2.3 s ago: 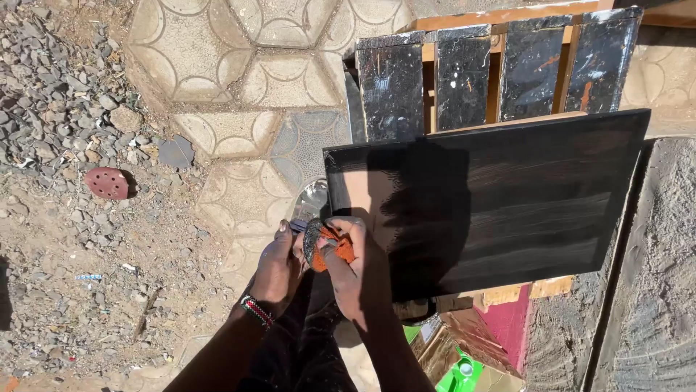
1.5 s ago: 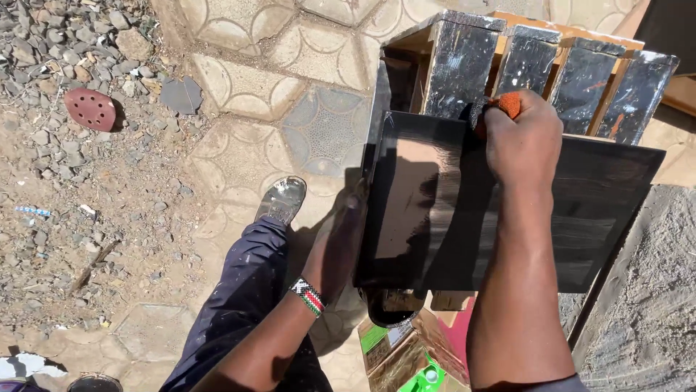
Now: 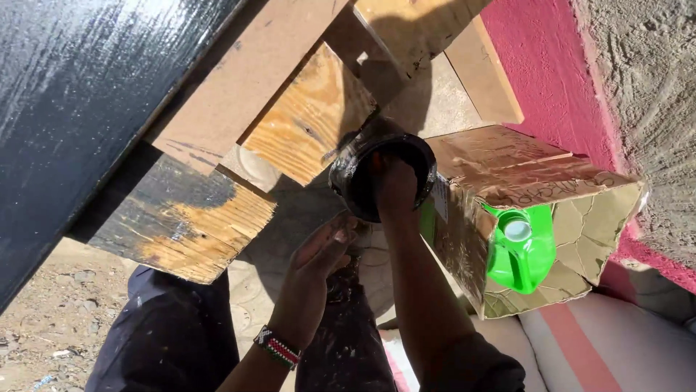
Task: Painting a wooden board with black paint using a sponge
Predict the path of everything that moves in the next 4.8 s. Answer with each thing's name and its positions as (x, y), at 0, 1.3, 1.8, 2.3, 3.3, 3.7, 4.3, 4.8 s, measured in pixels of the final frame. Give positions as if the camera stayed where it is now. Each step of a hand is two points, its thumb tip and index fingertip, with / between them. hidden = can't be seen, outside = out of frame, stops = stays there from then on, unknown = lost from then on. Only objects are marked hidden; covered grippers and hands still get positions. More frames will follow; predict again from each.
orange sponge stained with black paint: (378, 163) (410, 201) outside hidden hidden outside outside outside
black-painted wooden board: (71, 76) (71, 76) (71, 76) outside outside outside outside outside
left hand: (344, 238)/(355, 216) (225, 208)/(230, 190) outside outside outside outside outside outside
right hand: (375, 160)/(385, 178) (409, 181)/(399, 179) outside unknown

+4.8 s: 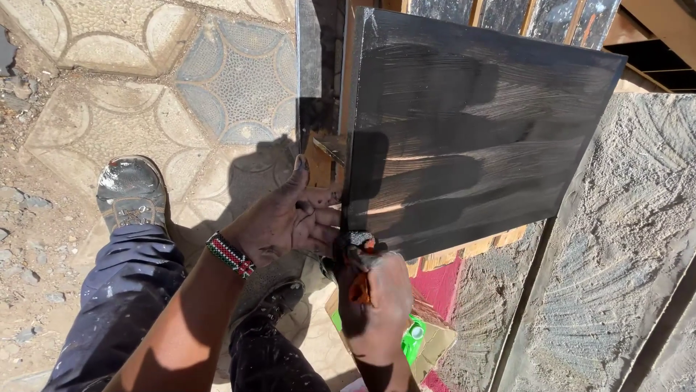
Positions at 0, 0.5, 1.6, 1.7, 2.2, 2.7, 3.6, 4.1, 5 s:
orange sponge stained with black paint: (359, 261) (345, 298) (409, 212) (495, 177) (451, 172) (410, 166) (340, 11) (340, 343) (360, 260)
black-painted wooden board: (470, 136) (471, 134) (484, 144) (477, 139) (481, 138) (482, 143) (470, 154) (481, 127) hidden
left hand: (302, 166)/(358, 196) (305, 173)/(362, 209) (288, 164)/(363, 183) (282, 165)/(355, 178) (274, 157)/(352, 171) (280, 159)/(322, 160) (320, 187)/(329, 249) (329, 208)/(314, 246) (368, 289)/(363, 271)
right hand: (360, 260)/(356, 262) (346, 300)/(345, 309) (418, 216)/(415, 225) (489, 188)/(497, 176) (455, 188)/(455, 191) (422, 172)/(416, 159) (359, 36)/(345, 5) (341, 356)/(337, 326) (364, 265)/(365, 257)

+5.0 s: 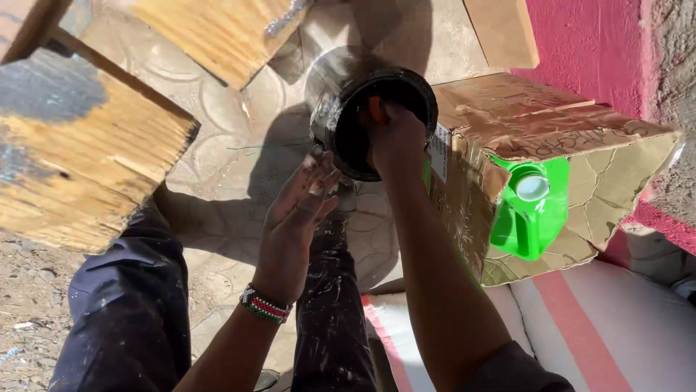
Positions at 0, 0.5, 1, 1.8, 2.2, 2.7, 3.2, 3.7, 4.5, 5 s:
orange sponge stained with black paint: (374, 113) (362, 108) (378, 138) (366, 141) (381, 143) (374, 119) (372, 127) (364, 151) (478, 299) hidden
left hand: (320, 186)/(320, 149) (315, 180)/(315, 154) (298, 167)/(310, 153) (296, 156)/(301, 158) (298, 163)/(309, 161) (285, 175)/(307, 173) (281, 177)/(301, 178) (295, 173)/(303, 171) (311, 374)/outside outside
right hand: (384, 117)/(384, 101) (369, 120)/(374, 111) (381, 138)/(374, 127) (355, 144)/(360, 137) (380, 136)/(375, 140) (376, 125)/(382, 128) (384, 130)/(387, 135) (364, 142)/(362, 146) (520, 308)/(488, 199) unknown

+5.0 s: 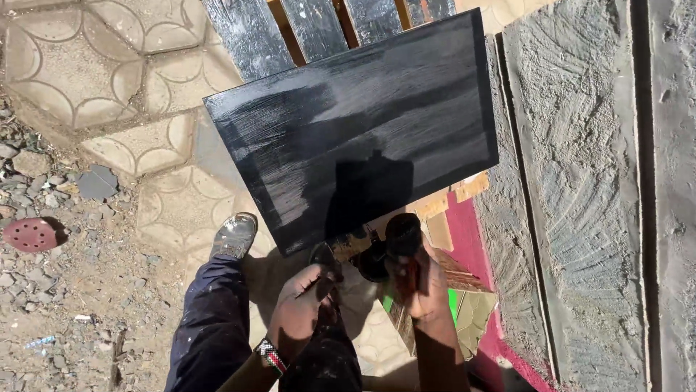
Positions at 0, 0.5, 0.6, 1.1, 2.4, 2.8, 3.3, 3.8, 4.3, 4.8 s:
orange sponge stained with black paint: (403, 244) (410, 181) (415, 192) (507, 157) (443, 172) (304, 241) (455, 163) (361, 204) (335, 213) (482, 123)
black-painted wooden board: (364, 131) (364, 131) (364, 131) (364, 131) (357, 141) (364, 136) (357, 140) (365, 143) (372, 145) (360, 141)
left hand: (333, 288)/(332, 288) (312, 277)/(321, 282) (283, 275)/(287, 272) (254, 208)/(260, 214) (233, 162)/(246, 191) (249, 165)/(264, 201) (235, 168)/(254, 204) (240, 166)/(255, 206) (265, 160)/(270, 202) (260, 146)/(253, 193)
right hand: (417, 254)/(412, 238) (408, 191)/(409, 185) (402, 198)/(404, 194) (503, 162)/(502, 157) (437, 180)/(441, 176) (310, 243)/(309, 242) (451, 169)/(454, 165) (371, 204)/(371, 200) (337, 215)/(339, 208) (479, 130)/(482, 124)

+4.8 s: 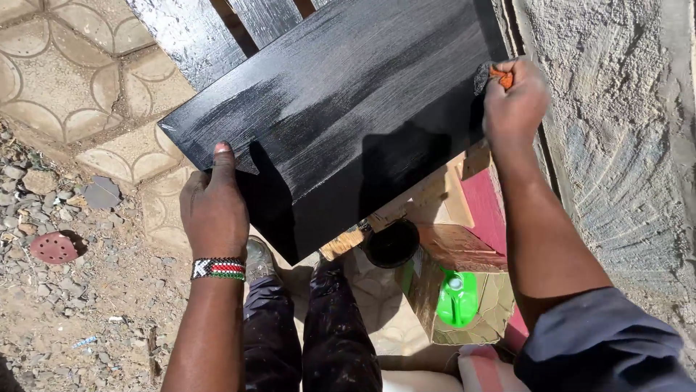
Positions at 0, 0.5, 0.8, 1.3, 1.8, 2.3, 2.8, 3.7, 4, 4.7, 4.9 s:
orange sponge stained with black paint: (493, 77) (222, 261) (327, 283) (387, 237) (381, 232) (380, 251) (380, 251) (380, 125) (365, 143) (335, 181) (327, 191)
black-painted wooden board: (348, 118) (318, 95) stops
left hand: (221, 142)/(224, 193) (179, 157)/(205, 166) (313, 252)/(326, 259) (399, 267)/(387, 254) (393, 270)/(379, 260) (379, 274)/(370, 268) (371, 278)/(374, 279) (238, 210)/(248, 204) (265, 189)/(275, 181) (183, 175)/(195, 167) (207, 175)/(221, 169)
right hand: (489, 85)/(492, 78) (255, 262)/(255, 253) (334, 282)/(337, 273) (387, 235)/(389, 235) (384, 232)/(383, 238) (384, 246)/(382, 238) (385, 240)/(390, 246) (384, 132)/(386, 122) (303, 212)/(299, 217) (278, 271)/(274, 262) (331, 188)/(327, 192)

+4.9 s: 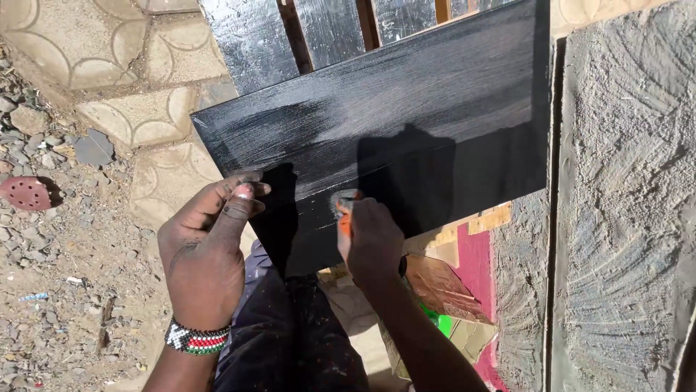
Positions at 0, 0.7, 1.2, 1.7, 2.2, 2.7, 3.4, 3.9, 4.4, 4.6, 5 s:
orange sponge stained with black paint: (344, 212) (319, 213) (306, 209) (496, 110) (399, 147) (303, 185) (389, 299) (370, 257) (360, 269) (353, 273) (353, 269)
black-painted wooden board: (386, 142) (386, 142) (390, 148) (376, 143) (395, 145) (401, 152) (309, 185) stops
left hand: (247, 190)/(260, 183) (229, 167)/(246, 166) (167, 122)/(181, 121) (318, 84)/(299, 70) (331, 69)/(310, 78) (327, 67)/(317, 78) (383, 316)/(372, 337) (372, 290)/(367, 284) (363, 281)/(361, 277) (357, 275)/(352, 269) (350, 272)/(345, 274)
right hand: (347, 211)/(344, 214) (331, 213)/(325, 217) (315, 202)/(312, 198) (490, 115)/(490, 112) (213, 212)/(217, 206) (300, 184)/(302, 178) (381, 301)/(386, 293) (373, 257)/(374, 255) (368, 268)/(363, 269) stops

